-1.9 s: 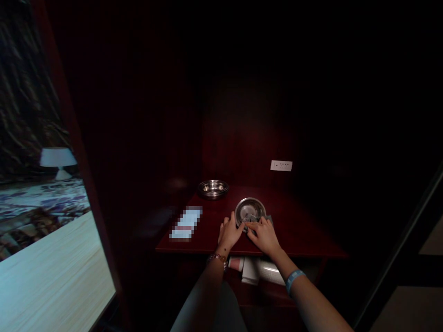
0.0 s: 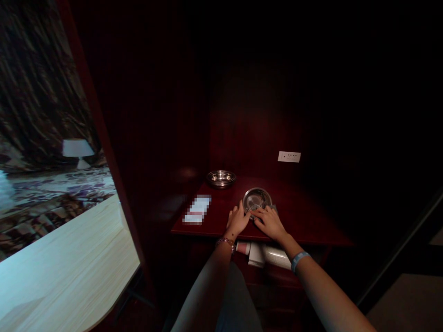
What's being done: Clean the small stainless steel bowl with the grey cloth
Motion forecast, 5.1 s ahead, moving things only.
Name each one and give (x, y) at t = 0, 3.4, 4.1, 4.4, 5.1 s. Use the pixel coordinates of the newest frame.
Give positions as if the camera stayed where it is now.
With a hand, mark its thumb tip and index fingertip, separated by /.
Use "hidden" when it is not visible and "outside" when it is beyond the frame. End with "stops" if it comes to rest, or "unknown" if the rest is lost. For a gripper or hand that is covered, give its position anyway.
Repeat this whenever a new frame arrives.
grey cloth: (265, 207) (267, 210) (264, 211) (270, 185) (253, 208)
right hand: (254, 219)/(250, 213) (255, 218)/(251, 214) (258, 213)/(255, 213) (280, 183)/(276, 180) (263, 217)/(256, 209)

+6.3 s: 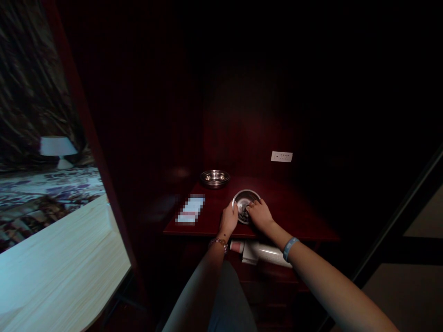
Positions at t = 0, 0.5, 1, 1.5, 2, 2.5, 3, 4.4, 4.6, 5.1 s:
grey cloth: (251, 203) (247, 203) (242, 217) (247, 214) (249, 210) (242, 220) (248, 211) (246, 209) (250, 205) (241, 212)
left hand: (237, 204)/(240, 207) (240, 204)/(243, 204) (238, 202)/(242, 200) (238, 203)/(241, 202) (240, 203)/(243, 202) (236, 202)/(240, 200) (237, 203)/(241, 202) (238, 207)/(237, 197) stops
right hand: (250, 212)/(247, 212) (244, 216)/(246, 203) (245, 222)/(239, 215) (248, 226)/(243, 216) (250, 223)/(250, 214) (244, 227)/(237, 215) (255, 223)/(247, 214) (248, 219)/(244, 210) (248, 218)/(245, 210) (242, 218)/(237, 208)

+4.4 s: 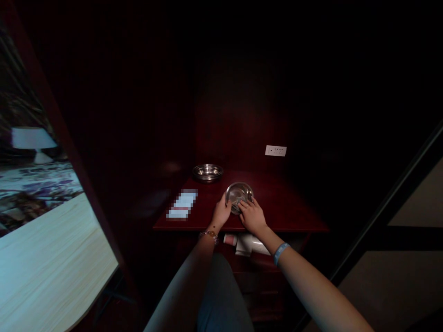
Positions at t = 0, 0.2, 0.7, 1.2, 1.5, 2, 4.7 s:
small stainless steel bowl: (239, 198) (242, 195) (237, 195) (240, 197) (234, 195) (237, 195) (229, 200)
grey cloth: (239, 203) (243, 199) (234, 206) (242, 201) (245, 207) (241, 214) (231, 193)
left hand: (231, 201)/(230, 191) (236, 203)/(230, 194) (229, 201)/(228, 192) (229, 200)/(229, 190) (225, 199)/(223, 189) (228, 199)/(223, 189) (224, 195)/(227, 195)
right hand: (241, 214)/(237, 205) (241, 212)/(238, 204) (235, 212)/(230, 203) (247, 211)/(240, 202) (256, 207)/(247, 201) (246, 203)/(245, 200) (230, 214)/(222, 204)

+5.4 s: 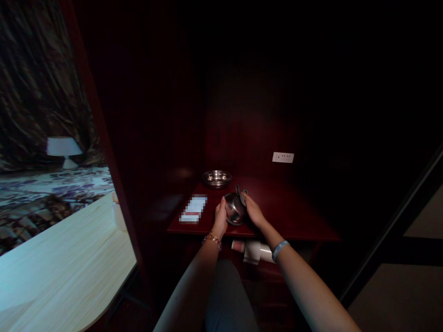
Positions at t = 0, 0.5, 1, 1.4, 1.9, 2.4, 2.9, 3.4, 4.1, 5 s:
grey cloth: (242, 198) (243, 210) (238, 200) (240, 196) (237, 199) (240, 195) (257, 204) (236, 199) (248, 201) (240, 206)
left hand: (225, 196)/(231, 198) (221, 196)/(230, 197) (230, 199)/(233, 200) (225, 197)/(234, 197) (230, 199)/(233, 199) (225, 198)/(233, 198) (226, 197)/(234, 197) (233, 202)/(234, 197) (231, 196)/(239, 200) (227, 196)/(236, 198)
right hand: (247, 197)/(242, 193) (236, 221)/(243, 207) (233, 218)/(229, 204) (239, 206)/(240, 195) (235, 211)/(232, 198) (243, 199)/(239, 193) (260, 203)/(259, 198) (236, 209)/(229, 200) (252, 203)/(250, 198) (233, 230)/(235, 211)

